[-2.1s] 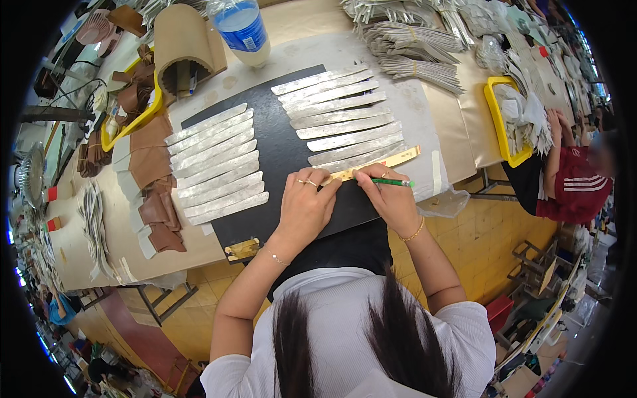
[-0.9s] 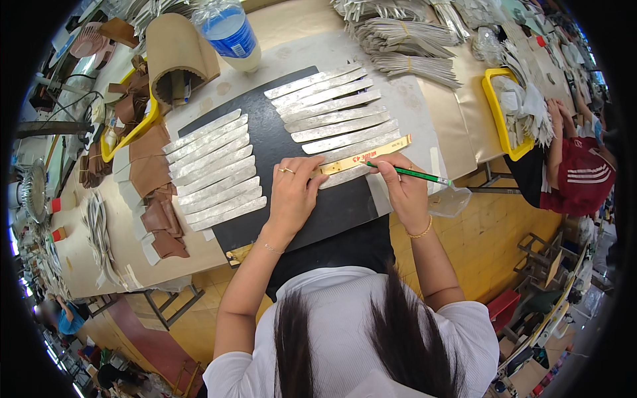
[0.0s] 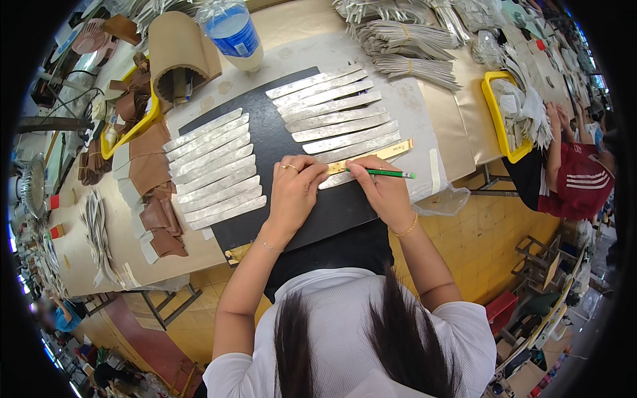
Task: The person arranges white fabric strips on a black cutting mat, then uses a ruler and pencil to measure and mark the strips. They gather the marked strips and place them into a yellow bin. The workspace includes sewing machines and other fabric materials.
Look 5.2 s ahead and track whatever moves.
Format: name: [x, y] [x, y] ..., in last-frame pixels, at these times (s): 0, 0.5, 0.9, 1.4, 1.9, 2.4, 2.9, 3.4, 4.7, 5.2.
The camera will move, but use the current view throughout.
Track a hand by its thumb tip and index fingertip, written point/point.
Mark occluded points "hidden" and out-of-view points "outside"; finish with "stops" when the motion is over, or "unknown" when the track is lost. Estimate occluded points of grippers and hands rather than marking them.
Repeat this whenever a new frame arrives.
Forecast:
yellow ruler template: [368, 157] [368, 157] [367, 149] [364, 147] [366, 146] [364, 147] [364, 136] [362, 136] [353, 126] [356, 124]
green pencil: [383, 172] [370, 173] [400, 163] [399, 165] [370, 159] [385, 147] [405, 147] [373, 146] [392, 141] [358, 128]
left hand: [324, 175]/[324, 169] [325, 174]/[324, 166] [321, 166]/[321, 158] [321, 164]/[322, 155] [323, 162]/[323, 156] [324, 162]/[324, 155] [320, 151]/[321, 144] [322, 150]/[322, 143] [312, 140]/[312, 134] [313, 139]/[311, 133]
right hand: [352, 167]/[351, 166] [345, 171]/[348, 167] [374, 154]/[363, 154] [369, 156]/[365, 157] [342, 156]/[345, 157] [355, 143]/[353, 148] [378, 137]/[371, 139] [344, 142]/[345, 144] [364, 134]/[355, 137] [329, 129]/[334, 131]

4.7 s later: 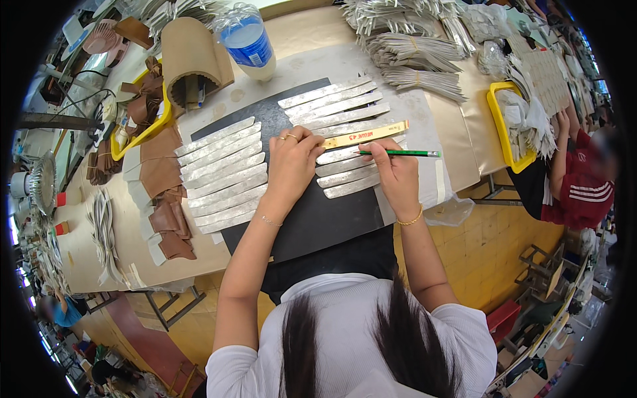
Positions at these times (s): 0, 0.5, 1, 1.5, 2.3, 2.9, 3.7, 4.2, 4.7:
yellow ruler template: [362, 136] [365, 135] [365, 135] [357, 126] [359, 125] [354, 115] [357, 113] [355, 113] [348, 105]
green pencil: [399, 152] [367, 139] [363, 147] [393, 147] [355, 129] [387, 118] [357, 118] [355, 116] [388, 115]
left hand: [321, 149]/[322, 143] [323, 148]/[321, 142] [322, 147]/[322, 141] [314, 138]/[315, 132] [313, 138]/[315, 136] [313, 129]/[313, 123] [312, 127]/[312, 125] [312, 127]/[313, 125] [306, 121]/[306, 116]
right hand: [373, 145]/[363, 148] [338, 139]/[343, 141] [339, 142]/[342, 142] [362, 137]/[359, 140] [330, 127]/[334, 131] [358, 108]/[352, 118] [328, 118]/[333, 121] [330, 115]/[334, 120] [358, 106]/[353, 111]

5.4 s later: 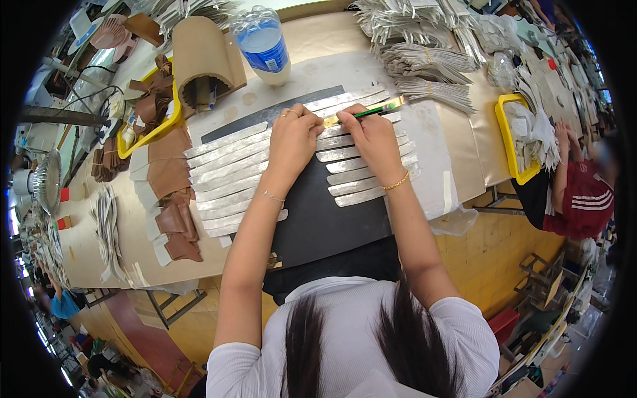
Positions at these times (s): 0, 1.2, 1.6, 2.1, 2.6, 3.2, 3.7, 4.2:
yellow ruler template: [362, 112] [356, 105] [355, 105] [356, 105] [357, 103] [354, 103] [348, 92] [349, 98]
green pencil: [365, 113] [387, 115] [383, 112] [377, 109] [354, 103] [383, 100] [398, 108] [393, 111]
left hand: [319, 127]/[319, 125] [316, 119]/[314, 113] [315, 119]/[314, 113] [316, 119]/[315, 114] [318, 118]/[316, 115] [317, 117]/[314, 112] [308, 107]/[305, 101] [309, 109]/[307, 102]
right hand: [340, 113]/[343, 119] [360, 107]/[355, 114] [356, 105]/[353, 113] [348, 104]/[348, 111] [328, 107]/[335, 111] [357, 94]/[353, 105] [373, 96]/[362, 105] [367, 102]/[358, 109]

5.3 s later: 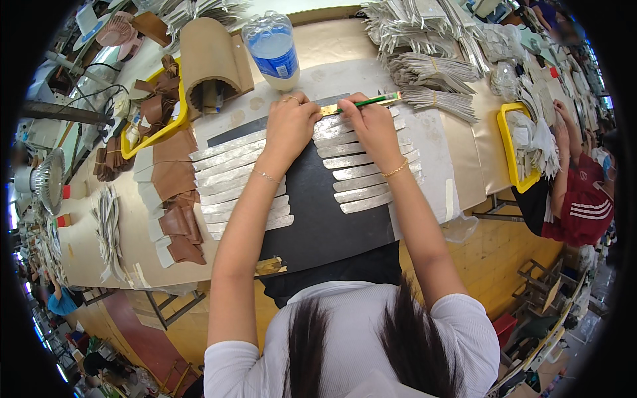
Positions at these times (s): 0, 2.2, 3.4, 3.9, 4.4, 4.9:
yellow ruler template: [360, 102] [428, 142] [444, 162] stops
green pencil: [366, 102] [437, 149] [451, 149] stops
bunch of white fabric strips: [232, 181] [232, 181] [242, 191] [240, 182] [239, 177] [239, 174]
bunch of white fabric strips: [358, 153] [358, 153] [362, 149] [360, 140] stops
left hand: [318, 115]/[316, 110] [261, 232]/[251, 217] [277, 234]/[272, 230] [272, 227]/[269, 218] [268, 208]/[265, 201] [267, 204]/[263, 195]
right hand: [340, 102]/[343, 107] [436, 155]/[432, 148] [369, 195]/[370, 187] [366, 184]/[365, 175] [361, 174]/[360, 165] [357, 173]/[355, 163]

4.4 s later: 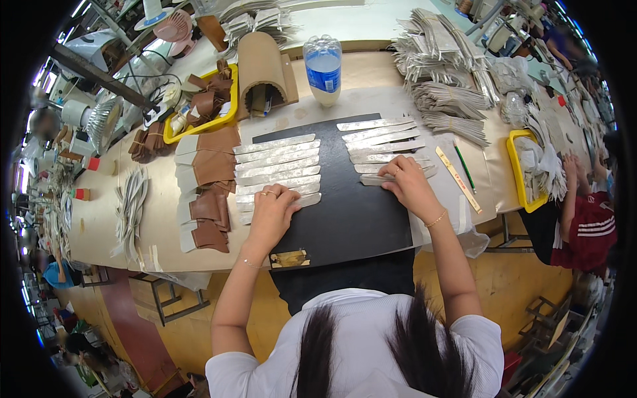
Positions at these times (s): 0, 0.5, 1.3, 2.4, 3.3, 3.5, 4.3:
bunch of white fabric strips: [385, 151] [385, 152] [386, 149] [385, 149] [380, 140] [380, 141] [379, 134]
left hand: [299, 207]/[297, 200] [298, 203]/[296, 194] [298, 193]/[296, 181] [302, 186]/[300, 175] [301, 175]/[298, 160] [301, 177]/[298, 160] [300, 168]/[297, 151]
right hand: [386, 185]/[385, 176] [382, 184]/[381, 174] [376, 169]/[375, 156] [373, 165]/[373, 152] [368, 151]/[364, 133] [367, 151]/[367, 133] [364, 145]/[361, 128]

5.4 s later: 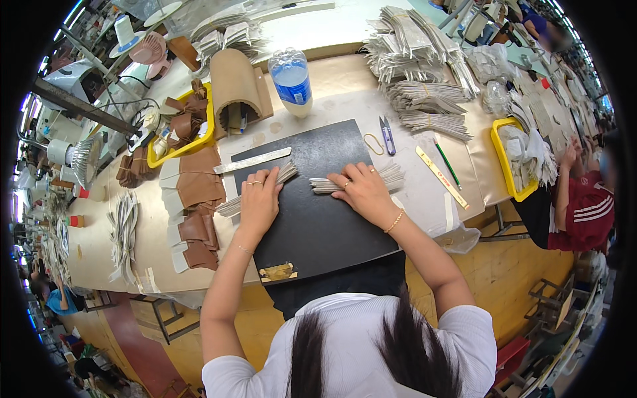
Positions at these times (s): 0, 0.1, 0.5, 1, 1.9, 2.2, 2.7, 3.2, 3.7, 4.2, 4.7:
bunch of white fabric strips: [257, 191] [258, 188] [255, 163] [256, 170] [321, 165] [310, 174] [307, 194] [285, 190] [281, 192] [283, 198] [282, 201]
bunch of white fabric strips: [357, 181] [359, 182] [357, 182] [359, 185] [328, 164] [314, 175] [311, 195] [288, 194] [284, 197] [286, 202] [285, 204]
rubber band: [373, 144] [373, 144] [373, 144] [373, 144] [373, 144] [373, 144] [373, 144] [373, 144] [370, 140] [352, 162] [355, 179]
left hand: [278, 186]/[277, 167] [278, 184]/[279, 166] [274, 166]/[271, 145] [280, 167]/[271, 154] [305, 154]/[309, 143] [313, 178]/[303, 154] [313, 197]/[295, 168] [291, 206]/[282, 170] [297, 201]/[282, 173] [299, 204]/[288, 181] [301, 203]/[289, 180]
right hand: [335, 195]/[332, 178] [336, 195]/[332, 178] [334, 196]/[330, 179] [341, 197]/[336, 180] [324, 175]/[320, 149] [314, 177]/[318, 153] [323, 186]/[314, 171] [345, 166]/[334, 161] [370, 134]/[376, 131] [352, 163]/[354, 146] [347, 189]/[350, 171]

